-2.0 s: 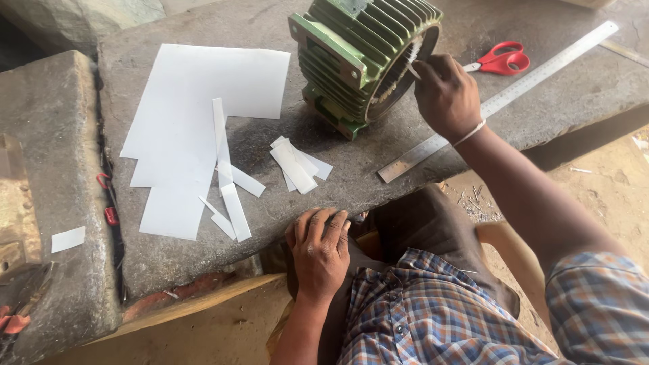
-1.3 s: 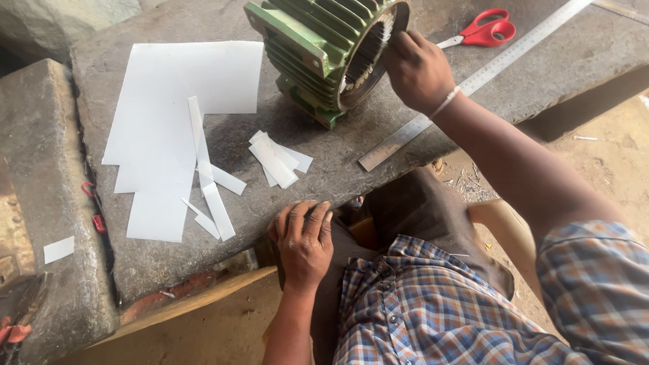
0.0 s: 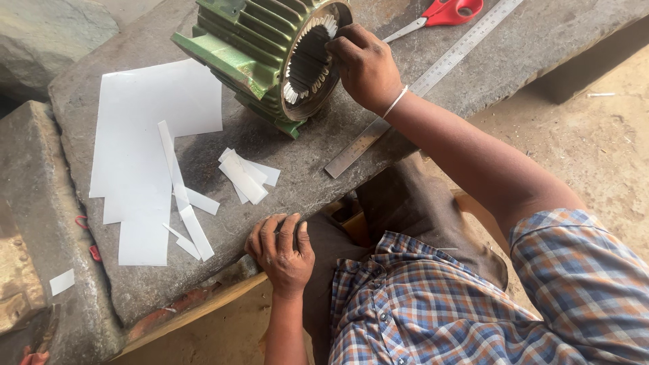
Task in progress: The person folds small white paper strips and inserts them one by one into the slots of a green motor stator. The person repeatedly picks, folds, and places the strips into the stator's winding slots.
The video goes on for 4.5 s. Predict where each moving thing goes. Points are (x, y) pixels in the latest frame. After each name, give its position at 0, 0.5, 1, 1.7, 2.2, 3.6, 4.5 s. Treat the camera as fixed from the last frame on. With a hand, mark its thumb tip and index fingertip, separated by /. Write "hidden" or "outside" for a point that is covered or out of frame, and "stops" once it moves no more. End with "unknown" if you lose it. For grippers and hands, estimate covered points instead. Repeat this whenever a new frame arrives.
white paper strip: (244, 179) (249, 179) (322, 259) (375, 252) (373, 248) (362, 238) (361, 232)
left hand: (304, 222)/(297, 215) (301, 218)/(264, 190) (315, 239)/(312, 231) (360, 231)/(352, 221) (356, 226)/(351, 220) (350, 225)/(352, 226) (350, 227)/(351, 228)
right hand: (333, 54)/(331, 46) (365, 37)/(361, 32) (361, 215)/(337, 191) (372, 229)/(364, 223) (367, 222)/(362, 214) (361, 216)/(358, 222) (362, 221)/(362, 227)

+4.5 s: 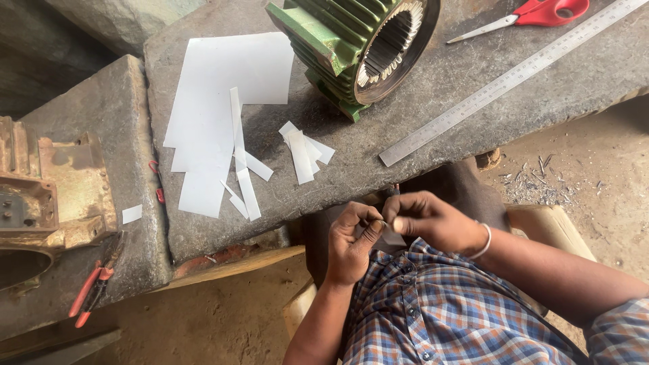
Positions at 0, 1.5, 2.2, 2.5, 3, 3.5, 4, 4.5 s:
white paper strip: (391, 231) (397, 241) (398, 236) (393, 232) (395, 233) (392, 234) (392, 232) (350, 173)
left hand: (381, 224)/(381, 226) (384, 222)/(380, 215) (385, 223)/(382, 219) (385, 223)/(383, 221) (381, 221)/(384, 219) (384, 227)/(384, 225) (391, 231)/(386, 229) (375, 181)/(372, 172)
right hand: (394, 221)/(393, 227) (394, 220)/(389, 213) (395, 219)/(393, 214) (395, 221)/(395, 219) (395, 210)/(390, 217) (399, 221)/(392, 223) (395, 231)/(393, 232) (403, 159)/(387, 134)

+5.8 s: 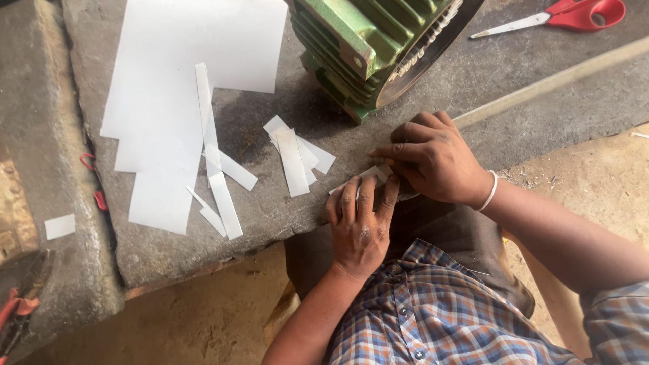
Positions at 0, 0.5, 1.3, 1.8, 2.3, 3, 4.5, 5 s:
steel ruler: (558, 80) (559, 90) (571, 91) (560, 84) (555, 79) (587, 92) stops
white paper strip: (359, 179) (360, 181) (366, 173) (364, 173) (365, 174) (391, 239) (444, 52) (446, 56)
left hand: (383, 202)/(391, 176) (386, 204)/(380, 185) (415, 210)/(395, 175) (391, 203)/(399, 169) (395, 202)/(393, 170) (392, 241)/(389, 234) (352, 217)/(352, 209) (355, 218)/(356, 209)
right hand: (394, 169)/(375, 152) (417, 188)/(397, 172) (418, 154)/(408, 146) (404, 162)/(389, 148) (399, 160)/(384, 145) (406, 249)/(395, 225) (433, 55)/(444, 43) (428, 48)/(435, 47)

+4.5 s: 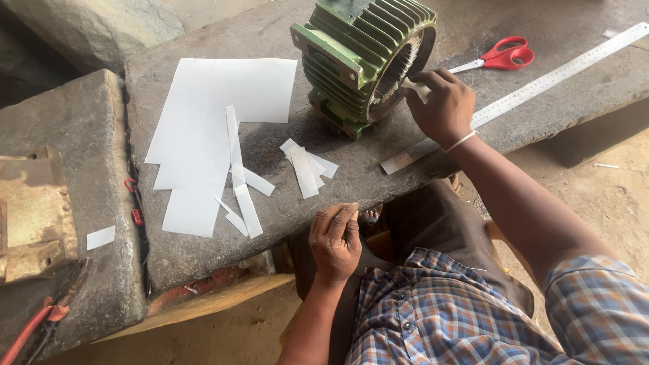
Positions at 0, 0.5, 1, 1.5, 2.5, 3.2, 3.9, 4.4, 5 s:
right hand: (406, 89)/(413, 80) (402, 85)/(407, 84) (395, 88)/(399, 84) (404, 99)/(411, 87) (398, 106)/(399, 82) (407, 102)/(412, 93) (413, 79)/(423, 62) (412, 84)/(418, 68) (406, 82)/(420, 69)

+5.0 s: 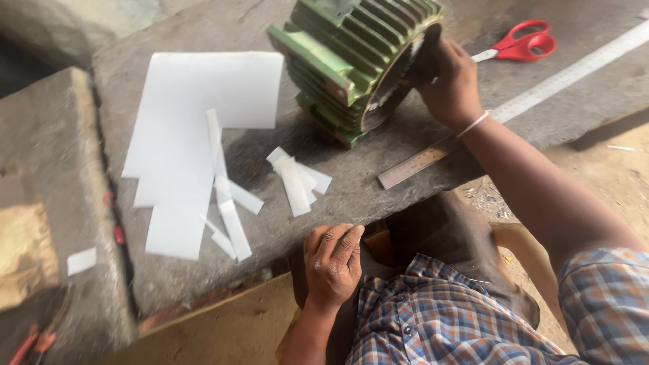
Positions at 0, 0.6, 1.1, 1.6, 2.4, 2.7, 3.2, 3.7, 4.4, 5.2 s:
white paper strip: (294, 189) (301, 237) (426, 283) (431, 281) (423, 274) (418, 274) (411, 266) (412, 262) (420, 264) (420, 281)
left hand: (361, 234)/(358, 222) (306, 265)/(311, 249) (405, 251)/(398, 242) (402, 251)/(397, 242) (406, 251)/(400, 243) (401, 249)/(399, 247) (396, 249)/(398, 245) (398, 247)/(397, 244) (406, 259)/(403, 258) (405, 250)/(403, 240)
right hand: (407, 76)/(423, 62) (434, 109)/(439, 110) (418, 253)/(412, 240) (418, 253)/(414, 244) (411, 244)/(412, 239) (411, 246)/(407, 243) (415, 247)/(405, 250) (412, 242)/(403, 247) (420, 256)/(413, 256) (414, 251)/(411, 242)

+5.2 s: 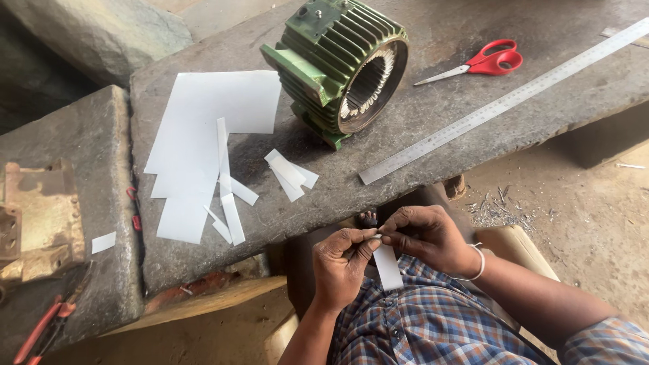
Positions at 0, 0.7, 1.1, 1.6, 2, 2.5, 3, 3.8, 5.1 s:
steel ruler: (503, 103) (503, 103) (503, 103) (503, 103) (503, 103) (503, 103) (503, 103) (503, 103) (473, 113)
white paper strip: (386, 265) (389, 261) (390, 262) (387, 258) (384, 258) (383, 254) (389, 258) (341, 217) (338, 201)
left hand: (379, 241)/(377, 232) (380, 241)/(378, 234) (380, 239)/(377, 235) (376, 237)/(376, 236) (376, 241)/(379, 240) (380, 239)/(380, 240) (385, 246)/(383, 250) (356, 224)/(356, 224) (361, 223)/(362, 195)
right hand: (388, 242)/(385, 234) (390, 239)/(385, 232) (390, 239)/(388, 237) (386, 233)/(383, 234) (388, 233)/(382, 236) (389, 234)/(383, 237) (394, 246)/(387, 247) (382, 206)/(378, 186) (361, 184)/(349, 172)

